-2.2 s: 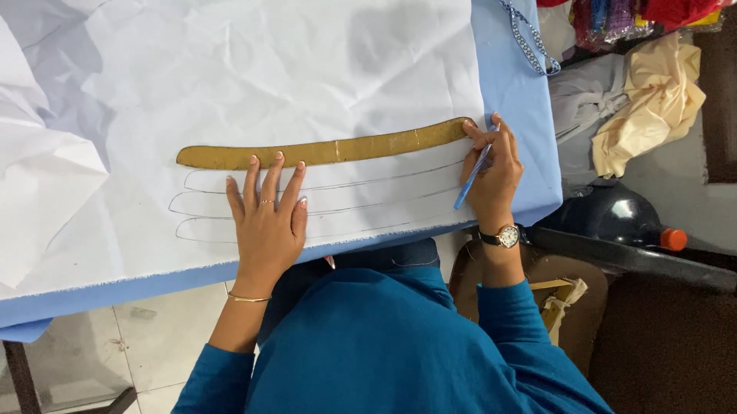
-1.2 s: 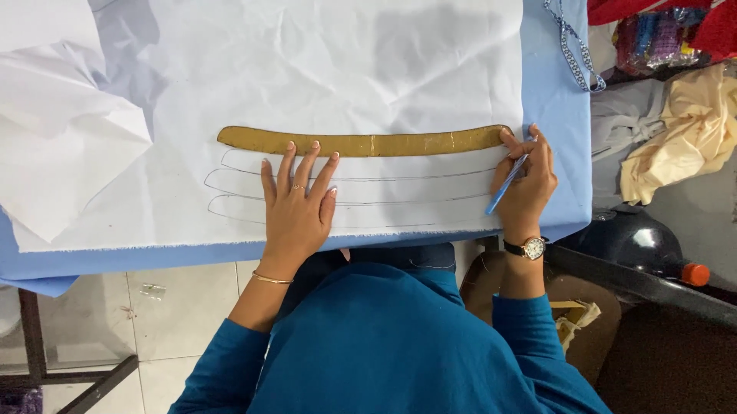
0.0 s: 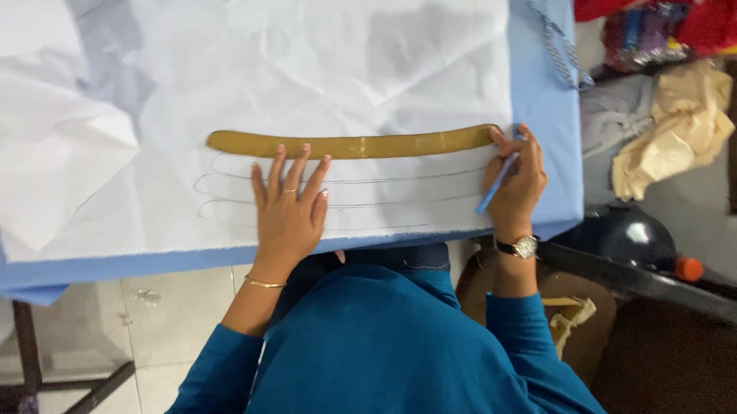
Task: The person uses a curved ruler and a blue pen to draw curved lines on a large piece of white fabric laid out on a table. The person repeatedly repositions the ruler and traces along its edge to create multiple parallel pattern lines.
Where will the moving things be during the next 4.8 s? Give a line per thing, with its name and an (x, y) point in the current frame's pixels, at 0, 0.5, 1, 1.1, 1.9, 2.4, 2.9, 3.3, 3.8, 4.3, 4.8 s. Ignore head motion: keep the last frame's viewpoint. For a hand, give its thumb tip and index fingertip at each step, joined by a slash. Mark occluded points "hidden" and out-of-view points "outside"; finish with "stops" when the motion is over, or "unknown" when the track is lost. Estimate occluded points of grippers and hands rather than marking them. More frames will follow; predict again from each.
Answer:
blue pen: (497, 181) (498, 181) (503, 184) (522, 189) (503, 181) stops
left hand: (324, 191)/(332, 158) (322, 192)/(329, 159) (327, 191)/(334, 158) (327, 192)/(335, 159) (328, 190)/(336, 158) (328, 190)/(336, 159) (326, 191)/(334, 158) (328, 194)/(329, 157) (331, 194)/(329, 158) (349, 190)/(357, 154) (369, 183)/(374, 150)
right hand: (503, 155)/(504, 158) (503, 157)/(504, 160) (511, 157)/(513, 160) (524, 158)/(528, 160) (516, 157)/(513, 156) (516, 157)/(512, 155) (514, 160)/(513, 159) stops

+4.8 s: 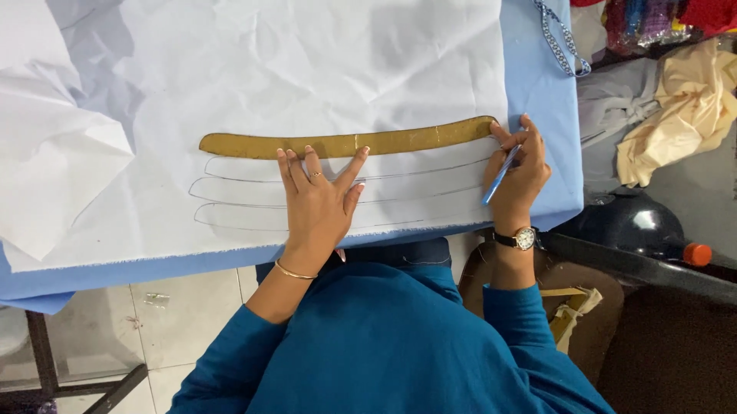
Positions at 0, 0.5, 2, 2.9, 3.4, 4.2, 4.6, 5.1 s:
blue pen: (502, 171) (503, 173) (502, 173) (503, 172) (502, 172) (503, 174) (531, 175) (307, 145)
left hand: (361, 181)/(365, 147) (363, 181)/(366, 147) (362, 185)/(367, 150) (363, 183)/(367, 151) (362, 183)/(367, 152) (358, 188)/(360, 150) (357, 188)/(355, 150) (355, 190)/(357, 161)
right hand: (509, 152)/(508, 153) (511, 152)/(510, 151) (487, 134)/(505, 150) (492, 131)/(507, 146) (492, 132)/(508, 147) (489, 134)/(506, 154) (526, 129)/(520, 140) (267, 160)/(271, 142)

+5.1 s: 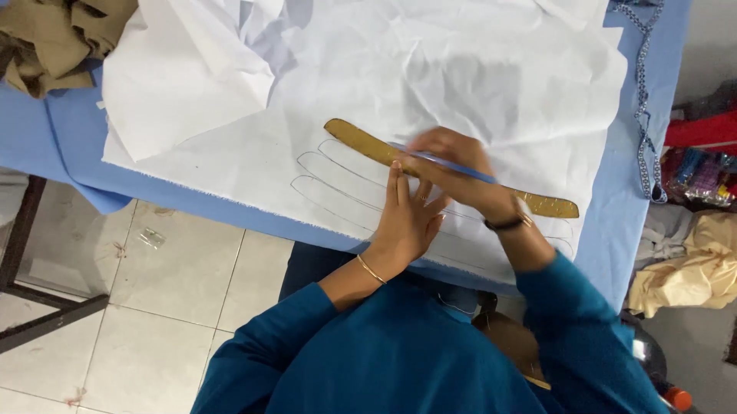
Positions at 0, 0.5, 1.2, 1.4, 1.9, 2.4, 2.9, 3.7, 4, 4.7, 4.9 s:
blue pen: (444, 164) (365, 125) (360, 122) (376, 118) (553, 214) (546, 235) (544, 235) (545, 235) (548, 235) (472, 150) (376, 131)
left hand: (443, 217)/(452, 193) (442, 220)/(451, 194) (442, 218)/(450, 192) (442, 218)/(452, 190) (444, 217)/(464, 186) (447, 217)/(469, 189) (448, 217)/(468, 188) (449, 218)/(467, 189) (448, 217)/(469, 189) (438, 217)/(454, 190) (439, 221)/(448, 194)
right hand: (405, 162)/(411, 148) (338, 128)/(334, 121) (334, 131)/(335, 127) (352, 118)/(340, 116) (543, 196)/(539, 184) (540, 218)/(542, 206) (538, 219)/(541, 205) (539, 219)/(540, 207) (542, 222)/(541, 209) (438, 148)/(430, 137) (347, 138)/(348, 130)

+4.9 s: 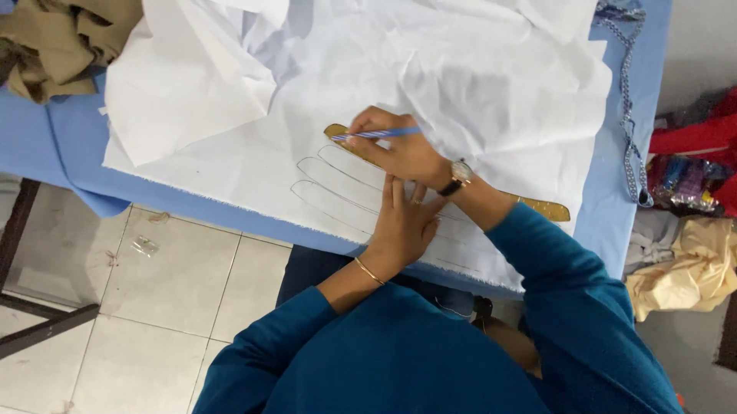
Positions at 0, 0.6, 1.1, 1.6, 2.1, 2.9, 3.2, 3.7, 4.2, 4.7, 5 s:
blue pen: (378, 133) (355, 123) (351, 128) (349, 131) (358, 132) (390, 143) (396, 144) (391, 142) (370, 136) (360, 134) (364, 135)
right hand: (350, 141)/(351, 133) (334, 132)/(335, 129) (334, 134)/(332, 132) (334, 135)/(333, 136) (345, 141)/(345, 142) (374, 156)/(379, 157) (379, 158)/(389, 163) (376, 158)/(388, 160) (361, 148)/(369, 153) (342, 137)/(346, 142) (343, 138)/(348, 143)

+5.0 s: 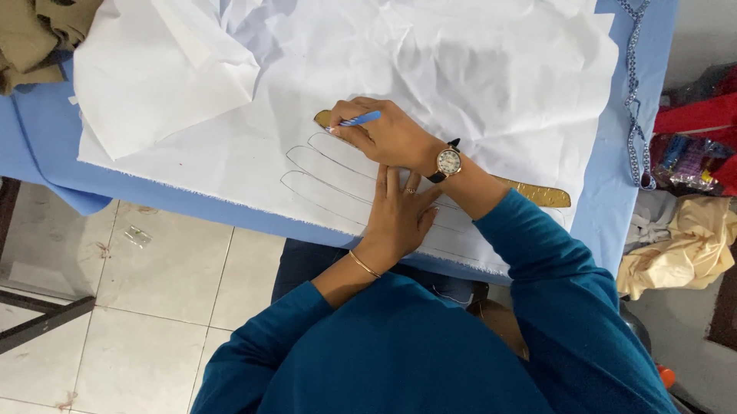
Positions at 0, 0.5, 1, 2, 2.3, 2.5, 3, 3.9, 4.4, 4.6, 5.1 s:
blue pen: (356, 121) (345, 110) (344, 105) (342, 105) (343, 102) (345, 103) (351, 107) (415, 145) (397, 128) (396, 122) (490, 160)
left hand: (437, 210)/(441, 185) (434, 209)/(436, 185) (431, 210)/(436, 183) (430, 210)/(435, 183) (430, 210)/(435, 182) (429, 210)/(436, 182) (432, 210)/(437, 183) (435, 208)/(437, 187) (433, 208)/(438, 189) (433, 209)/(439, 187) (437, 207)/(454, 178)
right hand: (334, 125)/(339, 130) (324, 117)/(323, 120) (324, 117)/(324, 118) (322, 116)/(323, 115) (324, 112)/(324, 112) (327, 111)/(329, 111) (337, 111)/(337, 110) (404, 142)/(410, 148) (385, 131)/(386, 133) (382, 130)/(382, 127) (464, 159)/(464, 161)

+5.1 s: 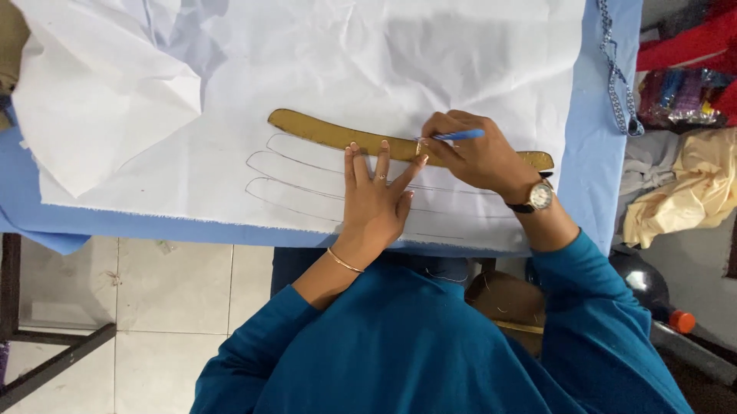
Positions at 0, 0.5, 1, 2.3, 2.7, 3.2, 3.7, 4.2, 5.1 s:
blue pen: (453, 136) (525, 151) (471, 145) (532, 155) (533, 155) (535, 154) (538, 151) (530, 148) (476, 143)
right hand: (426, 139)/(426, 141) (500, 151)/(498, 150) (447, 144)/(447, 144) (490, 158)/(515, 141) (490, 158)/(517, 138) (489, 159)/(517, 139) (501, 154)/(524, 131) (498, 140)/(493, 151) (449, 137)/(450, 148)

